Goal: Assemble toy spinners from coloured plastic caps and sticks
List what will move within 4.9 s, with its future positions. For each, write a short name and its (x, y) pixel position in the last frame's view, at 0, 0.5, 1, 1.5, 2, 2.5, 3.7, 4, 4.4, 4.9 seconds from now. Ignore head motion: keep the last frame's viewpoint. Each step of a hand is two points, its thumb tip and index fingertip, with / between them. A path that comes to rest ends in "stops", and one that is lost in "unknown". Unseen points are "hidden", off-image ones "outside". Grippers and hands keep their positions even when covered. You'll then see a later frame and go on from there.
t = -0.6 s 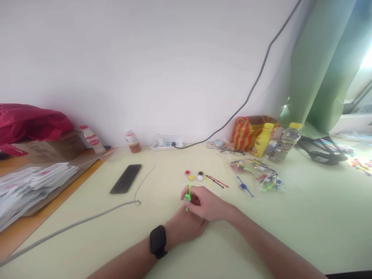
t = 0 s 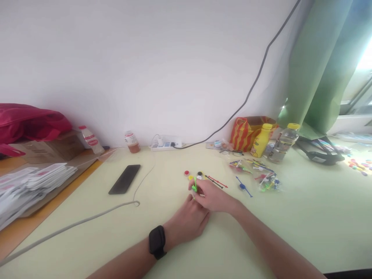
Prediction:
green spinner (cap with stick): (195, 188) (192, 189) (193, 190) (191, 192) (194, 189) (206, 176) (234, 181) stops
white plastic cap: (199, 177) (199, 177) (199, 177) (199, 177) (199, 177) (199, 177) (200, 180) (198, 186) (197, 193) (195, 187)
white plastic stick: hidden hidden hidden hidden hidden hidden (206, 191) (207, 186) (209, 177) (189, 186)
left hand: (209, 214)/(214, 210) (208, 214)/(215, 207) (209, 213)/(216, 207) (208, 214)/(214, 206) (209, 213)/(215, 209) (208, 213)/(206, 217) (208, 217)/(208, 186) (199, 199)/(202, 180) (198, 196)/(198, 193) (199, 189)/(199, 184)
right hand: (195, 197)/(189, 194) (194, 198)/(188, 195) (193, 198)/(188, 195) (192, 199)/(187, 196) (192, 197)/(188, 195) (207, 182)/(202, 178) (216, 193)/(215, 194) (218, 185)/(217, 187) (210, 176)/(211, 178) (199, 186)/(196, 185)

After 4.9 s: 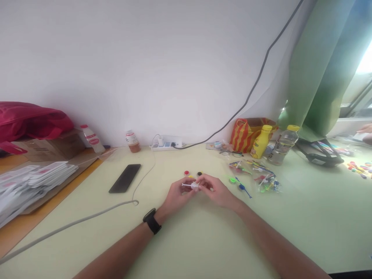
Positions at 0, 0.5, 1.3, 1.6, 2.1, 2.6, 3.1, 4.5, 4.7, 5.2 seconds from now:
white plastic stick: (189, 185) (197, 187) (196, 193) (199, 189) (195, 185) (197, 187) (197, 184) (193, 182) (194, 183) (193, 187)
left hand: (199, 189)/(199, 183) (199, 190)/(200, 185) (199, 190)/(198, 187) (197, 187)/(197, 184) (196, 185)/(195, 182) (197, 187)/(197, 182) (197, 183)/(196, 185) (193, 180)/(195, 186) stops
right hand: (199, 186)/(196, 185) (199, 188)/(198, 189) (201, 183)/(201, 181) (205, 176)/(201, 174) (204, 175)/(212, 194) (198, 184)/(201, 191) (202, 179)/(198, 173) (201, 184)/(199, 166) (200, 186)/(195, 170) (199, 187)/(200, 191)

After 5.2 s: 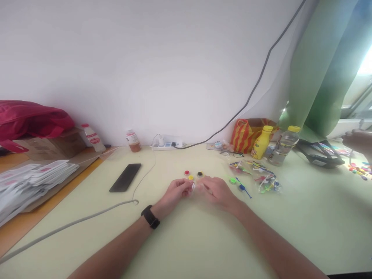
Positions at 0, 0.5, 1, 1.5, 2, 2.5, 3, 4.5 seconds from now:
white plastic cap: (193, 186) (193, 184) (195, 185) (195, 186) (195, 186) (195, 185) (193, 183) (223, 172)
white plastic stick: (194, 187) (192, 185) (197, 188) (196, 187) (196, 187) (197, 186) (194, 184) (220, 168)
left hand: (194, 182)/(194, 188) (194, 182)/(195, 184) (195, 183)/(196, 186) (195, 182)/(197, 189) (195, 183)/(196, 188) (195, 182)/(196, 188) (194, 180)/(194, 186) (191, 189)/(193, 179)
right hand: (200, 187)/(200, 190) (201, 181)/(203, 188) (198, 184)/(201, 186) (202, 181)/(199, 173) (200, 182)/(208, 197) (200, 184)/(200, 186) (203, 177)/(205, 192) (221, 171)/(223, 176)

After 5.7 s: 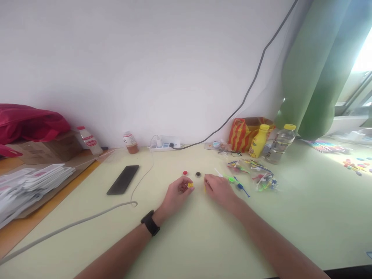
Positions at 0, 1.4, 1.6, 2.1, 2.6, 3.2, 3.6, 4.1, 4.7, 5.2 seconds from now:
yellow plastic stick: (205, 187) (189, 188) (192, 189) (194, 193) (196, 187) (193, 184) (190, 183) (186, 180) (185, 184) (187, 181)
red plastic stick: (216, 182) (216, 182) (216, 182) (216, 182) (216, 182) (216, 182) (216, 182) (216, 182) (212, 178) (204, 181)
left hand: (194, 188)/(192, 186) (196, 189)/(197, 185) (196, 190)/(195, 187) (197, 189)/(198, 190) (194, 185)/(193, 183) (193, 183)/(192, 182) (189, 179)/(192, 179) (186, 176)/(190, 180) stops
right hand: (208, 182)/(208, 187) (197, 184)/(198, 181) (198, 182)/(197, 181) (199, 181)/(197, 180) (201, 179)/(199, 169) (205, 173)/(212, 191) (202, 175)/(207, 190) (222, 173)/(220, 175) (218, 183)/(218, 186) (209, 185)/(210, 187)

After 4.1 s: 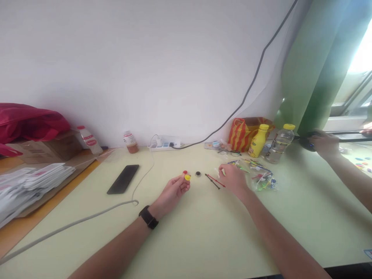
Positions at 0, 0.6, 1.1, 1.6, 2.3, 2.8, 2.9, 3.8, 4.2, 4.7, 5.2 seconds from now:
yellow plastic cap: (188, 177) (188, 179) (188, 178) (191, 178) (195, 182) (209, 178) (212, 179) (216, 178) stops
yellow plastic stick: (186, 179) (185, 183) (186, 181) (191, 181) (195, 182) (206, 177) (209, 178) (217, 177) (221, 177) stops
red plastic stick: (217, 181) (211, 178) (204, 180) (211, 168) (202, 180) (209, 178) (210, 178) (204, 171) (191, 181) (183, 175) (181, 177)
black plastic stick: (212, 181) (212, 181) (212, 181) (212, 181) (212, 181) (212, 181) (212, 181) (206, 198) (197, 199) (201, 199) (203, 206)
left hand: (185, 176)/(189, 180) (185, 175)/(189, 182) (185, 176)/(188, 181) (187, 179)/(190, 176) (192, 186)/(192, 179) (197, 194)/(197, 185) (196, 196)/(198, 189) (198, 197)/(198, 198) (193, 183)/(196, 188) (183, 177)/(184, 182) (182, 176)/(182, 183)
right hand: (221, 173)/(219, 175) (217, 183)/(217, 186) (209, 184)/(210, 186) (210, 167)/(211, 173) (199, 182)/(200, 185) (208, 181)/(209, 183) (213, 181)/(214, 182) (208, 176)/(206, 177) (195, 190)/(194, 188) (201, 197)/(201, 199) (203, 192)/(201, 198)

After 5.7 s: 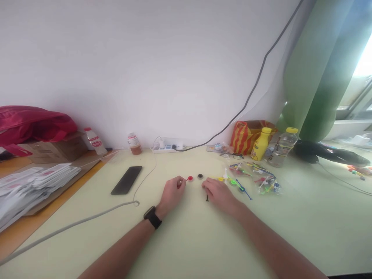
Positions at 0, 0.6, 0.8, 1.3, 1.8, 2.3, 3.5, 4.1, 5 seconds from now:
red plastic cap: (190, 178) (198, 190) (199, 188) (199, 183) (197, 186) stops
red plastic stick: (184, 182) (192, 190) (193, 187) (195, 180) (197, 184) (199, 185) (194, 187) stops
black plastic stick: (207, 196) (207, 193) (208, 192) (208, 192) (208, 192) (209, 192) (211, 189) (208, 192) hidden
left hand: (185, 181)/(185, 188) (191, 188)/(189, 196) (189, 185)/(186, 193) (192, 183)/(195, 185) (196, 187)/(198, 189) (196, 188)/(200, 186) (196, 188)/(196, 181) (195, 187)/(195, 184) (196, 187)/(197, 186)
right hand: (210, 189)/(204, 192) (200, 193)/(199, 193) (201, 191)/(200, 191) (198, 187)/(199, 185) (196, 190)/(198, 184) (198, 193)/(197, 185) (200, 185)/(197, 185) (204, 181)/(199, 175) (198, 186)/(203, 185)

